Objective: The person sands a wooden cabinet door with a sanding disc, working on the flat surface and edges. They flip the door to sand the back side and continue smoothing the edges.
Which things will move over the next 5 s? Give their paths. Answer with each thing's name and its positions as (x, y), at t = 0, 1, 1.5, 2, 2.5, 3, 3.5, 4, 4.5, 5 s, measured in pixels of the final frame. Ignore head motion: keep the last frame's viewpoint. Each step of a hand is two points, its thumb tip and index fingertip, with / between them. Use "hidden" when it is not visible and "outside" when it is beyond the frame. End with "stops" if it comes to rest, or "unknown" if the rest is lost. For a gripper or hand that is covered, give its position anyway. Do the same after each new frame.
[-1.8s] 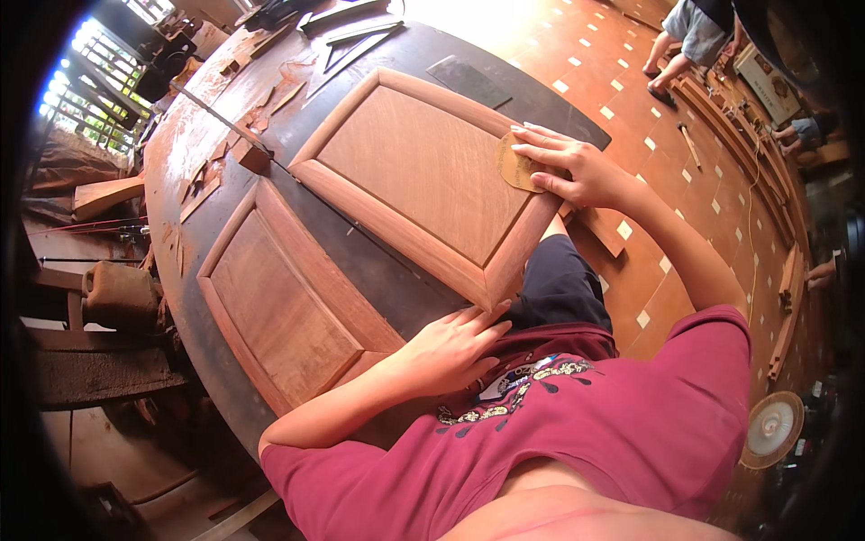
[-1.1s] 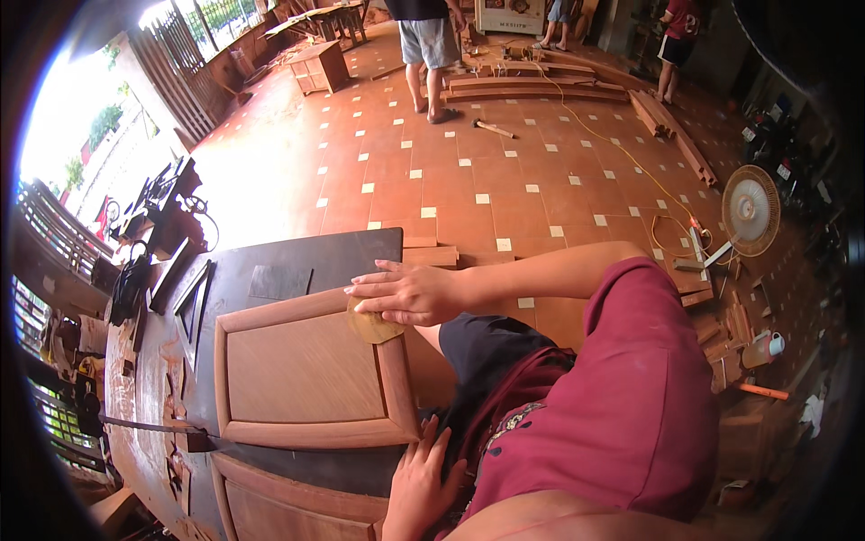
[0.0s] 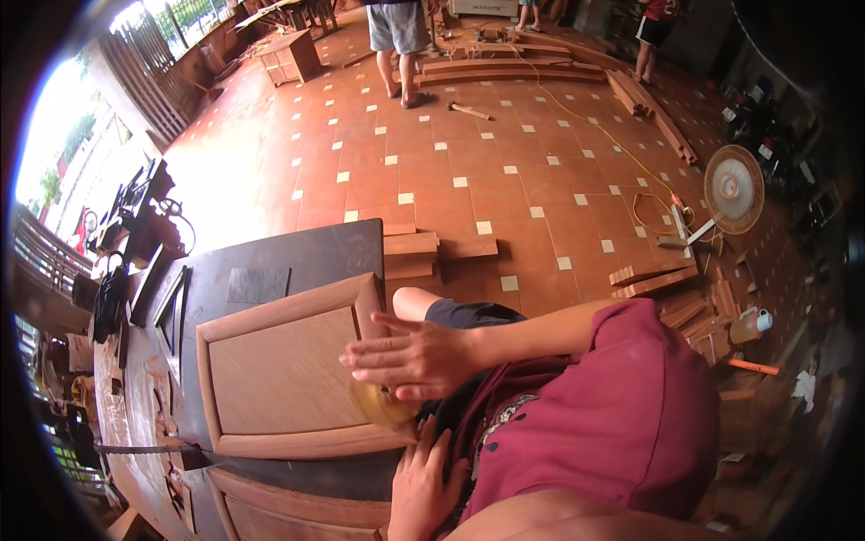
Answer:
round yellow sanding disc: (383, 399) (367, 325) (403, 432) hidden hidden hidden hidden (409, 303) (468, 224) (367, 334)
left hand: (464, 465)/(445, 431) (466, 461)/(448, 431) (463, 473)/(445, 438) (468, 458)/(435, 423) (470, 458)/(446, 422) (465, 461)/(445, 428) (463, 460)/(442, 426) (463, 460)/(444, 426) (435, 441)/(414, 424) (393, 425)/(376, 421)
right hand: (396, 391)/(355, 373) (384, 321)/(351, 297) (418, 419)/(386, 418) (409, 384)/(375, 369) (415, 388)/(391, 368) (389, 358)/(383, 354) (360, 362)/(360, 360) (419, 285)/(419, 289) (494, 215)/(492, 216) (396, 359)/(385, 357)

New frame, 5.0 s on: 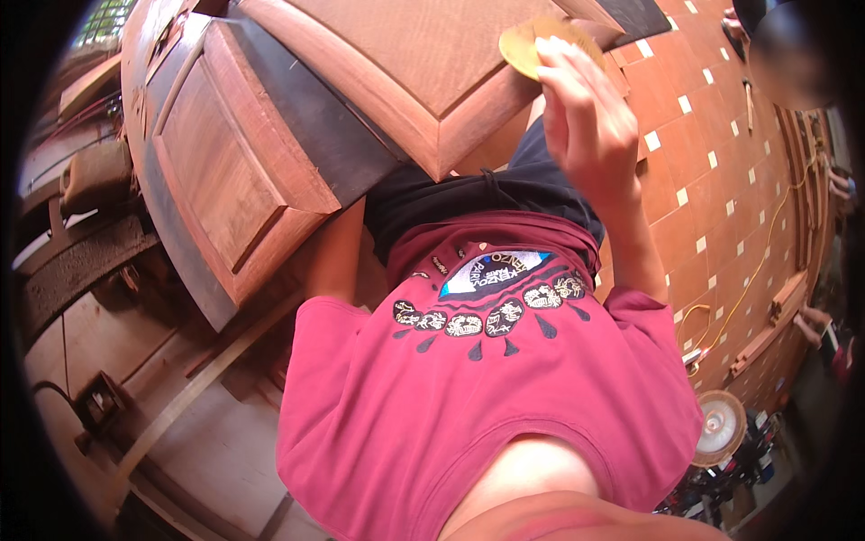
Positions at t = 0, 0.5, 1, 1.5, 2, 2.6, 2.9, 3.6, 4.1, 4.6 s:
light brown wooden cabinet door: (426, 34) (426, 34) (447, 31) (453, 35) (438, 46) (414, 27) (417, 32) (400, 15) (384, 23) outside
round yellow sanding disc: (547, 51) (521, 73) (473, 121) (456, 152) (533, 68) (467, 62) (390, 1) (390, 108) (450, 150) (541, 41)
left hand: (419, 133)/(411, 115) (471, 190)/(488, 166) (472, 204)/(486, 145) (479, 196)/(476, 150) (476, 203)/(496, 167) (466, 156)/(500, 146) (462, 153)/(494, 145) (465, 162)/(489, 145) (458, 259)/(504, 212) (526, 234)/(527, 136)
right hand: (531, 101)/(531, 86) (536, 109)/(516, 95) (498, 143)/(479, 131) (472, 189)/(454, 174) (534, 102)/(522, 84) (476, 65)/(451, 29) (379, 6)/outside (405, 119)/(392, 95) (471, 211)/(438, 155) (539, 136)/(581, 39)

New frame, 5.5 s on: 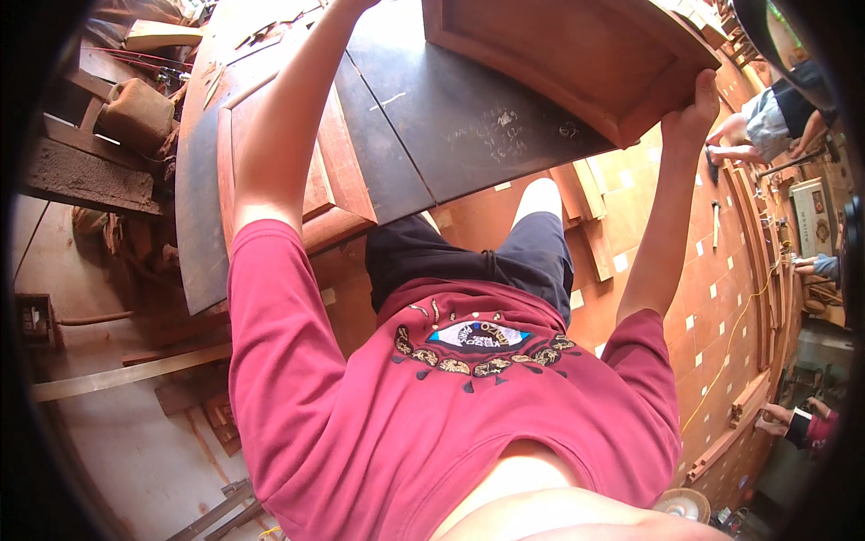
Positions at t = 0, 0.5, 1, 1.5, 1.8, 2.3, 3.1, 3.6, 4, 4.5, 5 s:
light brown wooden cabinet door: (568, 54) (559, 31) (550, 20) (551, 21) (545, 15) (544, 20) (547, 20) (557, 21) (568, 27) (535, 23) (566, 30)
round yellow sanding disc: (694, 61) (726, 49) outside outside outside outside outside outside outside (647, 3) outside
right hand: (708, 70)/(689, 49) (729, 55)/(721, 41) outside outside outside outside outside outside outside outside outside

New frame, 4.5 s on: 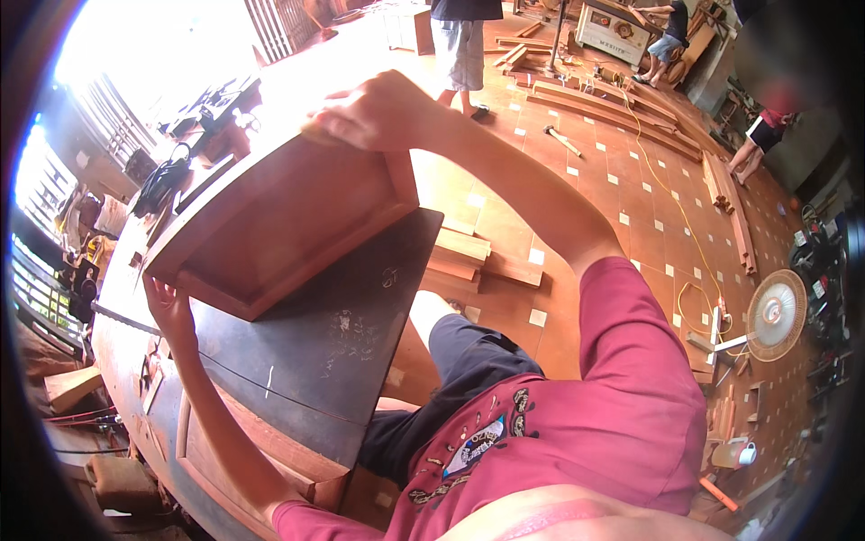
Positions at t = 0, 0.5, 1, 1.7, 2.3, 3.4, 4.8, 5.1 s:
light brown wooden cabinet door: (291, 210) (312, 192) (286, 226) (298, 208) (279, 248) (276, 281) (265, 281) (279, 261)
round yellow sanding disc: (324, 130) (285, 155) (251, 179) (177, 232) (331, 133) (291, 184) (323, 120) (209, 347)
left hand: (181, 272)/(156, 253) (189, 265)/(167, 249) (191, 266)/(170, 251) (198, 261)/(171, 242) (196, 292)/(192, 280) (212, 339)/(213, 324) (224, 340)/(222, 335) (228, 348)/(218, 329)
right hand: (316, 126)/(320, 124) (177, 271)/(187, 263) (259, 175)/(254, 172) (169, 225)/(185, 226) (329, 113)/(326, 114) (301, 174)/(286, 166) (337, 111)/(329, 108) (218, 347)/(199, 321)

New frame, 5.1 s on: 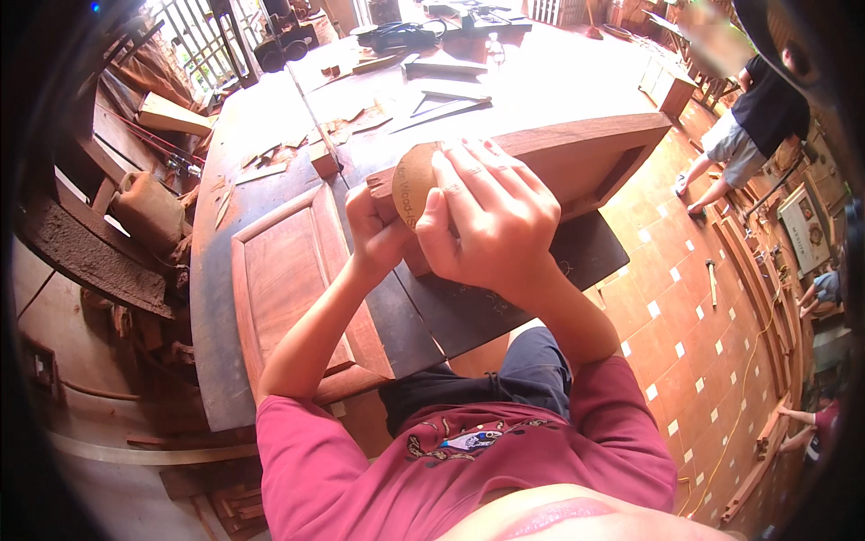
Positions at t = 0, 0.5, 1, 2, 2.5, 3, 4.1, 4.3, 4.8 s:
light brown wooden cabinet door: (534, 183) (511, 190) (537, 187) (559, 198) (513, 199) (499, 200) (555, 200) (567, 197) (561, 203)
round yellow sanding disc: (430, 187) (644, 122) (448, 179) (422, 198) (628, 137) (540, 143) (418, 168) (428, 167) (425, 172)
left hand: (423, 202)/(422, 180) (413, 192)/(415, 184) (415, 201)/(419, 178) (409, 230)/(397, 182) (400, 213)/(400, 189) (406, 203)/(408, 194) (424, 198)/(430, 181) (437, 203)/(436, 188) (433, 204)/(437, 187)
right hand: (442, 194)/(441, 160) (658, 120)/(650, 117) (473, 166)/(466, 147) (442, 199)/(445, 169) (634, 146)/(627, 139) (546, 142)/(547, 144) (442, 163)/(439, 151) (454, 167)/(447, 147) (454, 173)/(445, 154)

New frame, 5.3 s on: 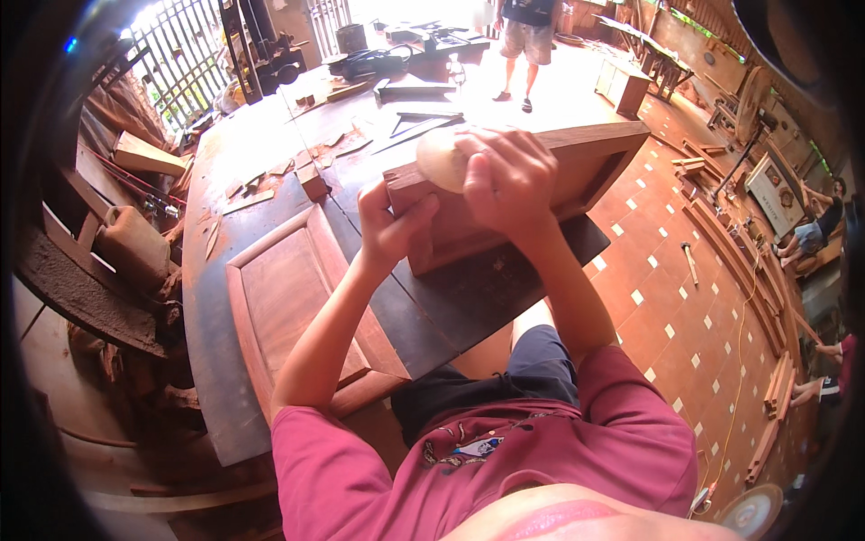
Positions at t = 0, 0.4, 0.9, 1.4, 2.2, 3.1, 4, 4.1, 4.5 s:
light brown wooden cabinet door: (520, 187) (506, 192) (515, 197) (511, 215) (508, 210) (411, 138) (509, 205) (505, 199) (501, 219)
round yellow sanding disc: (449, 158) (599, 129) (467, 170) (629, 140) (544, 183) hidden (577, 190) (627, 171) (614, 224)
left hand: (431, 200)/(431, 186) (426, 201)/(424, 194) (420, 209)/(418, 196) (444, 235)/(429, 216) (447, 250)/(430, 219) (404, 56)/(387, 26) (461, 248)/(464, 216) (457, 243)/(456, 218) (469, 266)/(479, 257)
right hand: (481, 154)/(464, 144) (625, 131)/(607, 120) (498, 173)/(481, 152) (655, 148)/(642, 133) (570, 196)/(559, 167) (481, 144)/(504, 107) (570, 157)/(567, 157) (616, 175)/(611, 179) (614, 227)/(611, 208)

